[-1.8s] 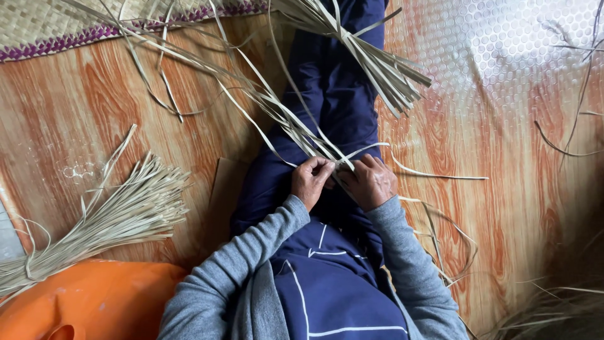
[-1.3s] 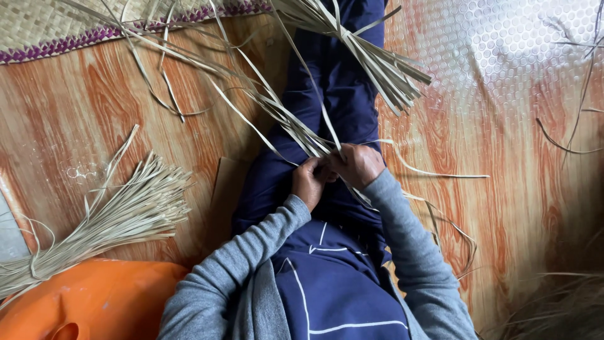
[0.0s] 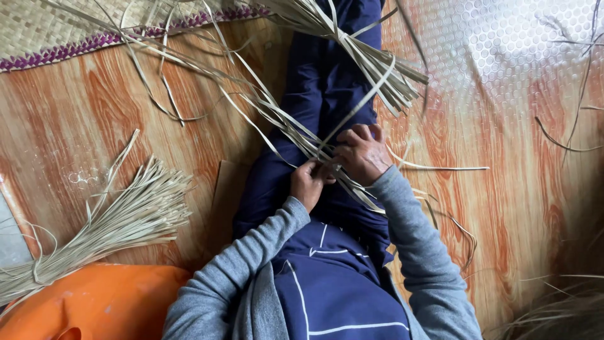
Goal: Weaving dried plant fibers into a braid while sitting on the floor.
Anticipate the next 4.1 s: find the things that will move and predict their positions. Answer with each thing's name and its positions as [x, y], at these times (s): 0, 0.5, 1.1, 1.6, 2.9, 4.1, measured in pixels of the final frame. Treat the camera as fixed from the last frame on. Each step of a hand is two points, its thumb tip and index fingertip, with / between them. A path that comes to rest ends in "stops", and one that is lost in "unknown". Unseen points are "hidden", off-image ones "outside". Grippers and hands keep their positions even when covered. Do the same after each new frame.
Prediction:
partly woven fiber braid: [330, 162] [338, 169] [336, 168] [343, 172] [351, 167] [348, 166]
left hand: [331, 165]/[333, 173] [337, 166]/[333, 170] [332, 165]/[332, 169] [340, 172]/[337, 173] [347, 168]/[339, 163] [345, 167]/[342, 167]
right hand: [330, 160]/[337, 154] [338, 185]/[342, 184] [399, 239]/[404, 237] [344, 179]/[343, 196] [348, 170]/[346, 185] [405, 226]/[418, 203]

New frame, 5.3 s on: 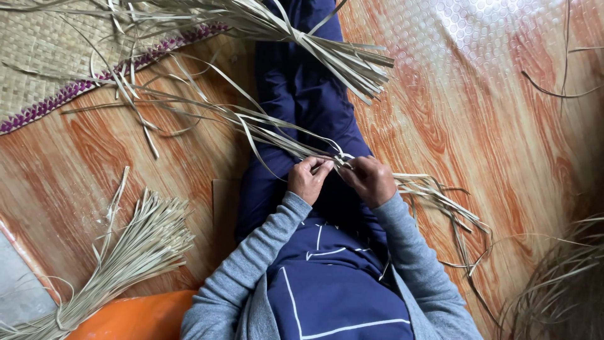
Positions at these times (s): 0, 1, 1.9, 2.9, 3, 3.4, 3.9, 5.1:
partly woven fiber braid: [340, 161] [332, 161] [338, 164] [335, 168] [336, 170] [336, 166] [327, 183] [323, 167]
left hand: [332, 162]/[331, 161] [333, 163]/[330, 161] [333, 164]/[329, 164] [333, 164]/[327, 168] [335, 165]/[328, 167] [302, 153]/[302, 164] [295, 125]/[302, 127] [321, 164]/[318, 169]
right hand: [344, 171]/[350, 168] [333, 163]/[333, 143] [340, 179]/[348, 172] [334, 180]/[344, 183] [328, 189]/[335, 186] [336, 176]/[335, 179] [328, 192]/[336, 189] [405, 212]/[412, 215]

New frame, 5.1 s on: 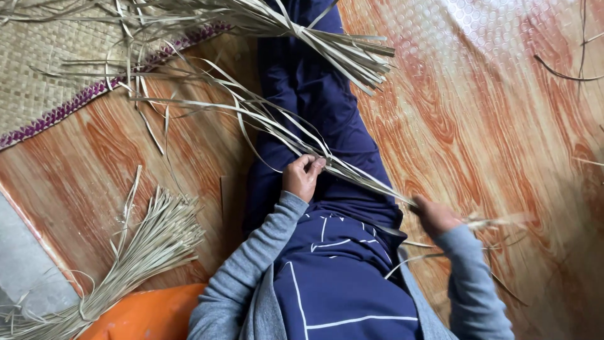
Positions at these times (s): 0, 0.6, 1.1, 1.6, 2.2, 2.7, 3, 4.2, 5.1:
single dried fiber strip: hidden hidden hidden hidden hidden hidden hidden [581, 176] [326, 122]
left hand: [324, 158]/[321, 163] [323, 164]/[326, 161] [321, 163]/[325, 159] [331, 149]/[315, 150] [215, 50]/[189, 63] [310, 93]/[315, 85] [341, 79]/[323, 48] [346, 78]/[318, 42] [263, 88]/[273, 91]
right hand: [412, 205]/[420, 208] [352, 197]/[360, 150] [337, 176]/[331, 172] [333, 184]/[326, 180] [335, 179]/[335, 171] [358, 93]/[363, 86] [360, 89]/[363, 86] [548, 226]/[544, 217] [382, 148]/[378, 150]

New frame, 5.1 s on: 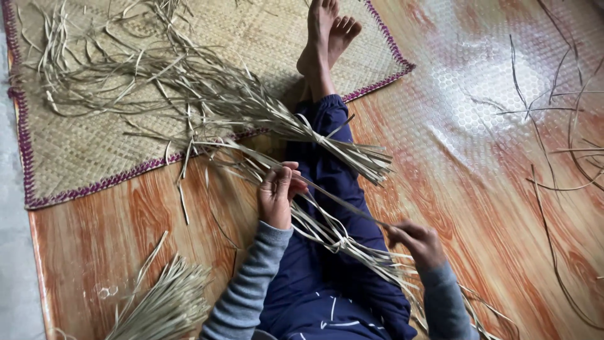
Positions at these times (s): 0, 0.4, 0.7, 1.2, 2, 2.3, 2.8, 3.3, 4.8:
single dried fiber strip: [342, 202] [285, 135] [273, 106] [272, 97] [275, 111] [272, 119] [267, 131] hidden hidden
left hand: [297, 172]/[303, 175] [295, 137]/[296, 140] [301, 121]/[297, 125] [305, 121]/[300, 123] [317, 137]/[317, 134] [317, 136]/[308, 137] [318, 140]/[314, 138] [313, 139]/[303, 134] [331, 150]/[320, 128]
right hand: [388, 229]/[384, 231] [329, 159]/[330, 141] [328, 148]/[328, 144] [327, 146]/[326, 143] [327, 148]/[323, 144] [322, 144]/[327, 142] [335, 149]/[339, 146] [381, 188]/[388, 191] [497, 229]/[500, 233]

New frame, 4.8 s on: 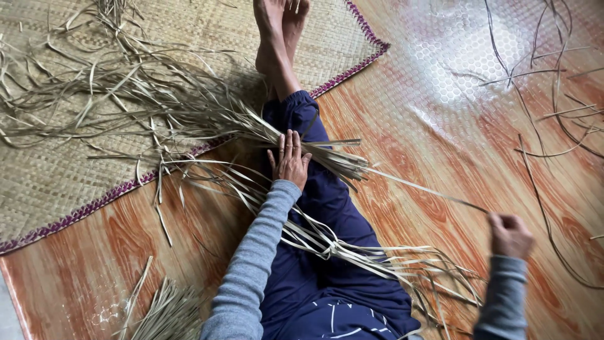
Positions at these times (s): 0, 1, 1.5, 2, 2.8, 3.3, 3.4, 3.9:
single dried fiber strip: hidden [365, 182] [431, 240] [481, 242] [363, 160] [403, 163] [414, 162] [531, 202]
left hand: [311, 153]/[296, 131] [328, 169]/[319, 145] [328, 174]/[319, 151] [359, 188]/[334, 187] [318, 163]/[312, 150] [318, 153]/[305, 132] [316, 152]/[304, 131] [385, 209]/[390, 196]
right hand: [491, 212]/[494, 215] [380, 188]/[379, 184] [578, 283]/[583, 277] outside/[587, 325] [339, 198]/[343, 194] [385, 200]/[389, 201] [402, 203]/[406, 204] [495, 221]/[524, 217]

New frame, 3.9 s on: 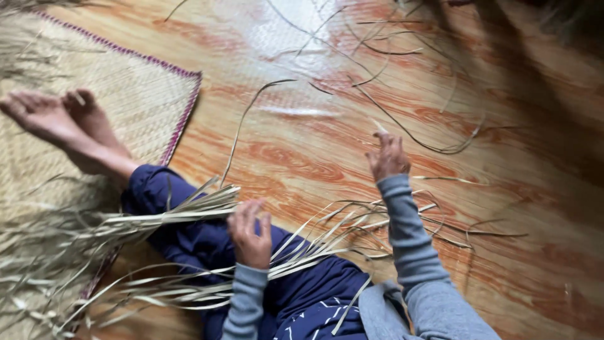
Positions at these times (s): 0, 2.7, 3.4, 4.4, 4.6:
partly woven fiber braid: [278, 269] [278, 269] [278, 269] [258, 278] [264, 273]
single dried fiber strip: [373, 123] [301, 216] [232, 273] [186, 324] [204, 318]
left hand: [269, 213]/[265, 200] outside [233, 280]/[234, 276] outside outside
right hand: [364, 153]/[376, 137] [372, 145]/[363, 148] [231, 300]/[224, 291] [241, 280]/[243, 275] [247, 283]/[247, 276]

